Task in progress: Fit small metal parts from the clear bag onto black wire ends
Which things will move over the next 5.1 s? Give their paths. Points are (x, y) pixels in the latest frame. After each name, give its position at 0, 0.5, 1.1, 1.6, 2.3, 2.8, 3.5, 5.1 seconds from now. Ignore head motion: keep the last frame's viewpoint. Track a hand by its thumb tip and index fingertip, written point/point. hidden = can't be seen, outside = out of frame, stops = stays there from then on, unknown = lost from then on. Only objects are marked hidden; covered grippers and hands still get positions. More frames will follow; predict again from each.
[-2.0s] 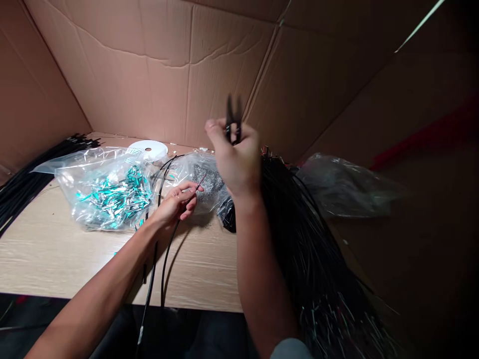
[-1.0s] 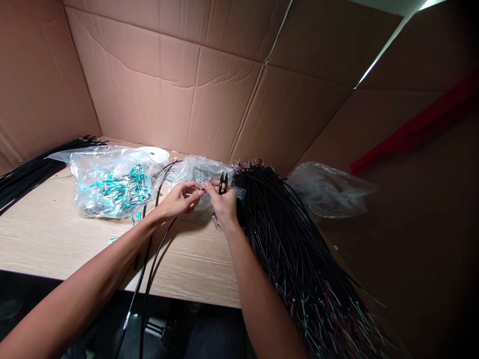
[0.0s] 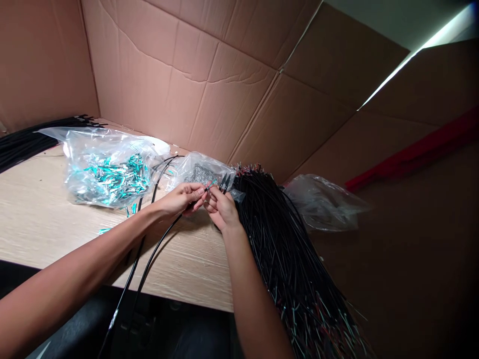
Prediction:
black thread snips: (225, 185) (227, 185) (224, 187) (224, 186) (221, 190) (219, 192) (216, 192) (222, 184)
left hand: (209, 190)/(200, 202) (204, 192)/(199, 201) (201, 199)/(198, 207) (199, 194)/(209, 187) (203, 186)/(200, 195) (202, 179)/(200, 182) (202, 181)/(199, 189) (209, 189)/(198, 200)

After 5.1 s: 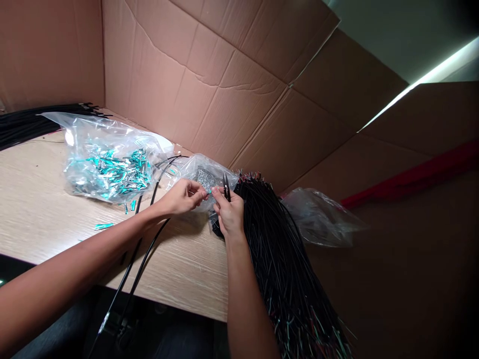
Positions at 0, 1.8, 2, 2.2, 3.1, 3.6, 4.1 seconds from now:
black thread snips: (227, 189) (219, 177) (231, 185) (228, 188) (254, 196) (229, 189) (213, 190)
black cable with stripped ends: (147, 257) (152, 255) (153, 256) (154, 256) (179, 246) (169, 235) (209, 233)
left hand: (214, 194)/(202, 203) (206, 201)/(202, 201) (208, 196)/(203, 195) (211, 187)/(202, 189) (210, 231)/(212, 225) (202, 171)/(203, 167) (200, 165)/(198, 163)
right hand: (211, 187)/(213, 190) (207, 170)/(205, 168) (220, 177)/(216, 180) (213, 181)/(212, 184) (243, 180)/(243, 187) (210, 184)/(211, 180) (200, 189)/(203, 196)

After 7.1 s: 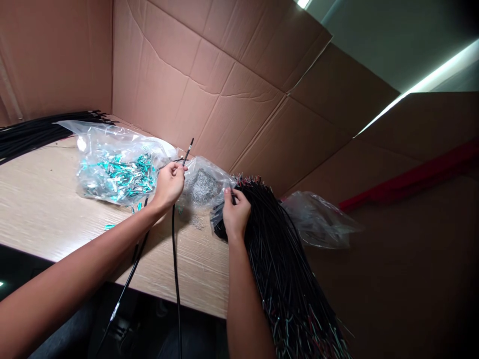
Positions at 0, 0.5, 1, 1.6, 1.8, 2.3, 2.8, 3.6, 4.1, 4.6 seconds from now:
black thread snips: (233, 196) (226, 195) (249, 191) (231, 195) (226, 197) (228, 193) (219, 204) (209, 206) (217, 203) (229, 196)
black cable with stripped ends: (174, 249) (169, 258) (176, 246) (174, 252) (174, 253) (173, 254) (174, 255) (173, 258) (172, 250) (158, 257)
left hand: (186, 164)/(187, 169) (184, 180)/(183, 180) (189, 167)/(190, 173) (188, 172)/(189, 175) (189, 176)/(192, 176) (185, 172)/(188, 176) (188, 174)/(190, 178) (188, 171)/(191, 175) (192, 170)/(194, 171) (208, 186)/(206, 193)
right hand: (224, 188)/(223, 191) (221, 192)/(223, 198) (243, 186)/(241, 191) (226, 191)/(222, 194) (222, 193)/(217, 195) (220, 187)/(222, 192) (211, 196)/(211, 207) (201, 201)/(203, 214) (208, 195)/(209, 209) (225, 185)/(218, 197)

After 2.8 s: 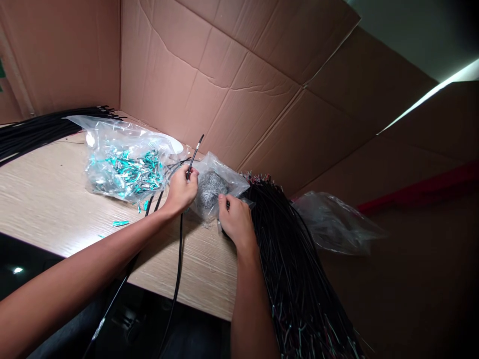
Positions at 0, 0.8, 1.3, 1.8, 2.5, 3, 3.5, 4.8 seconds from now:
black thread snips: (228, 203) (217, 205) (225, 202) (239, 195) (230, 192) hidden hidden hidden
black cable with stripped ends: (180, 254) (180, 258) (179, 250) (164, 256) (152, 258) stops
left hand: (196, 171)/(197, 176) (196, 169)/(198, 173) (200, 168)/(202, 169) (217, 184)/(214, 192) (218, 190)/(215, 201) (223, 189)/(217, 197) (222, 189)/(217, 197) (227, 188)/(218, 199)
right hand: (220, 195)/(219, 206) (209, 199)/(210, 213) (216, 194)/(217, 208) (234, 183)/(227, 196) (231, 183)/(228, 199) (232, 181)/(231, 200) stops

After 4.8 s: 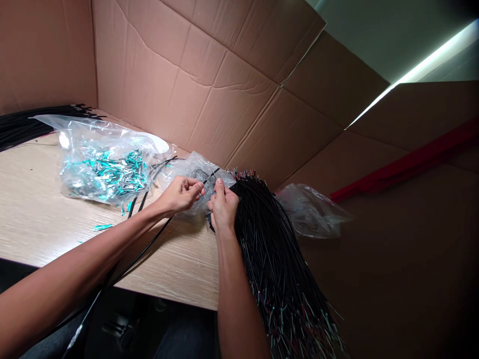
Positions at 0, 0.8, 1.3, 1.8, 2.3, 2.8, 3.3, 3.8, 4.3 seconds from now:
black thread snips: hidden (218, 185) (235, 186) (264, 191) (244, 190) (224, 190) (230, 187) (227, 186) (230, 190)
left hand: (211, 184)/(204, 195) (204, 185)/(202, 193) (213, 197)/(207, 207) (211, 192)/(206, 202) (202, 187)/(202, 195) (203, 193)/(204, 202) (208, 187)/(202, 198) (211, 197)/(199, 203) (209, 187)/(202, 197)
right hand: (218, 175)/(218, 194) (224, 176)/(214, 193) (221, 180)/(220, 186) (253, 192)/(247, 193) (234, 187)/(230, 190) (215, 184)/(214, 184) (217, 182)/(215, 189) (214, 182)/(210, 190) (214, 188)/(215, 184)

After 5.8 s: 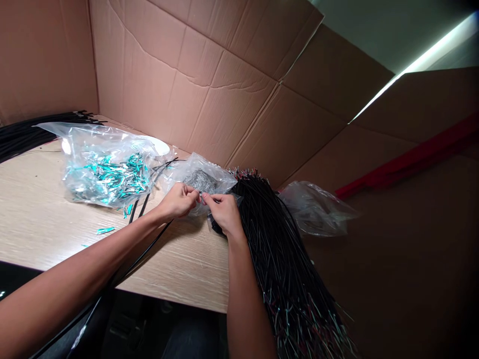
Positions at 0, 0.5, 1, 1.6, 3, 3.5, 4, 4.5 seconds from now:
black thread snips: (217, 200) (215, 197) (212, 193) (214, 195) (226, 197) (215, 199) (225, 197) (216, 198)
black cable with stripped ends: (144, 255) (145, 256) (143, 256) (142, 255) (144, 254) (136, 262) (125, 270) (120, 282)
left hand: (202, 192)/(200, 203) (198, 185)/(198, 193) unknown

